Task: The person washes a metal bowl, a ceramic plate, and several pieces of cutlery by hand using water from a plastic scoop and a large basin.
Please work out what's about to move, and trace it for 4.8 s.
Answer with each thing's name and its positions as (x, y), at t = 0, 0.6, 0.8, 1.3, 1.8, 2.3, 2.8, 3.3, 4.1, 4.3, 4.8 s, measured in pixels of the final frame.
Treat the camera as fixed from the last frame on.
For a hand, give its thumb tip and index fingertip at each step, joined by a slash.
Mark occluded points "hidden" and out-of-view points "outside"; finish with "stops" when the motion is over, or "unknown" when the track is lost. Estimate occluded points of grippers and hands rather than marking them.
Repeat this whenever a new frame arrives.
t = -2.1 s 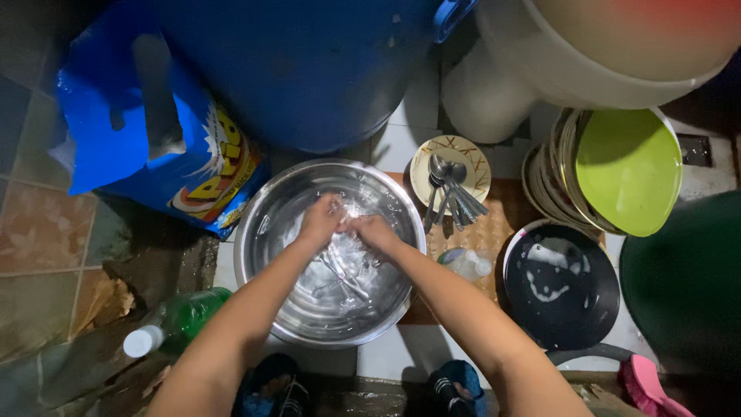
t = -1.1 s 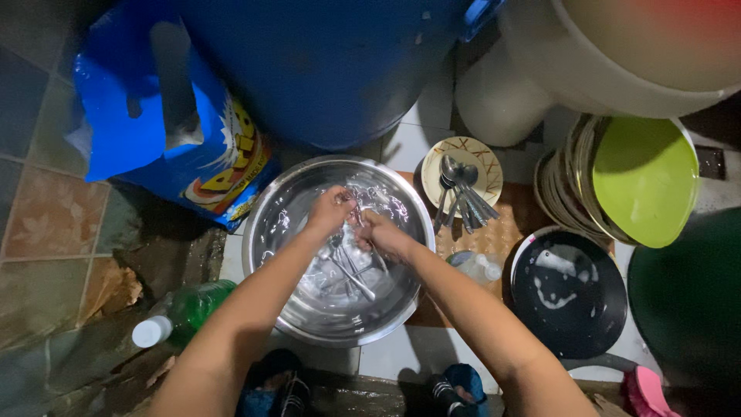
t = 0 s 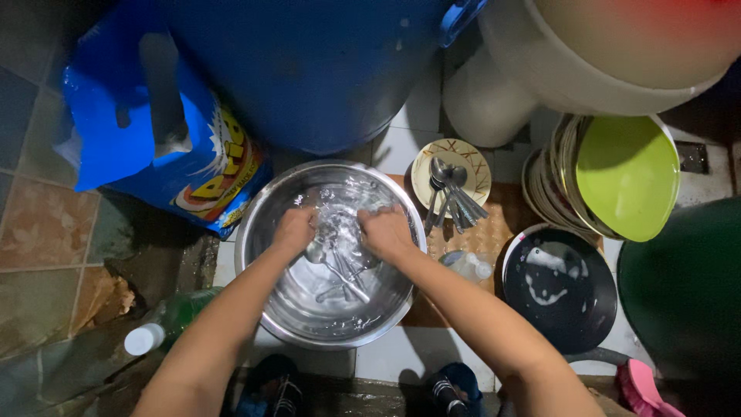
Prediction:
metal fork: (373, 220) (459, 191) (457, 181) (463, 185) (463, 185) (463, 185) (463, 185) (463, 185) (463, 185) (463, 185) hidden
metal fork: hidden (335, 225) (350, 223) (354, 214) (369, 241) (352, 230) (354, 235) (359, 235) (360, 225) (374, 224) (458, 184)
left hand: (315, 225)/(316, 217) (316, 195)/(313, 191) (329, 202)/(327, 192) (347, 197)/(346, 203) (350, 205)/(346, 199) (342, 191)/(344, 209) (349, 193)/(355, 211) (356, 207)/(353, 220) (347, 210)/(348, 207) (343, 211)/(336, 205) (324, 219)/(324, 213)
right hand: (366, 228)/(367, 221) (453, 199)/(465, 191) (436, 189)/(438, 173) (358, 213)/(359, 221) (361, 229)/(357, 235) (359, 239)/(352, 240) (359, 246)/(354, 249) (359, 244)/(367, 257) (369, 238)/(363, 230) (375, 229)/(370, 216) (455, 190)/(457, 185)

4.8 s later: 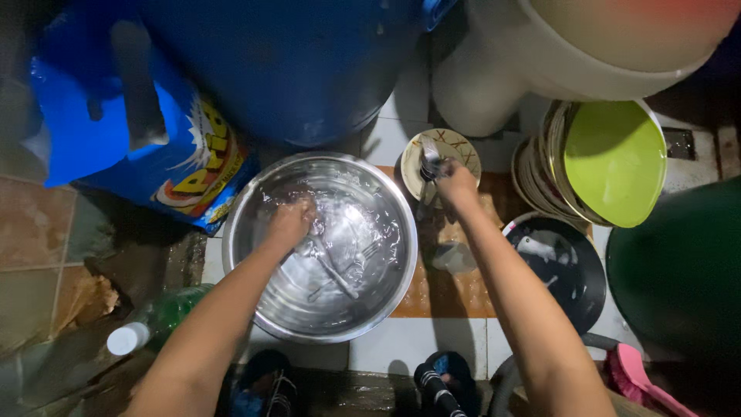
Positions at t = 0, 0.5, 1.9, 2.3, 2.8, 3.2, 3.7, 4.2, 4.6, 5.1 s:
metal spoon: (315, 220) (336, 206) (343, 223) (350, 219) (354, 222) (353, 220) (348, 216) (352, 220) (343, 227) (346, 225)
left hand: (310, 213)/(310, 207) (314, 183)/(310, 179) (330, 199)/(334, 212) (345, 203)/(339, 200) (345, 205)/(344, 198) (339, 198)/(342, 194) (340, 194)/(342, 207) (343, 210)/(344, 201) (327, 193)/(325, 203) (339, 198)/(338, 205)
right hand: (441, 181)/(443, 176) (365, 215)/(365, 191) (348, 226)/(346, 235) (352, 225)/(347, 228) (351, 221)/(351, 218) (353, 216)/(351, 212) (353, 219)/(358, 231) (350, 222)/(358, 238) (346, 230)/(346, 241) (350, 228)/(347, 234)

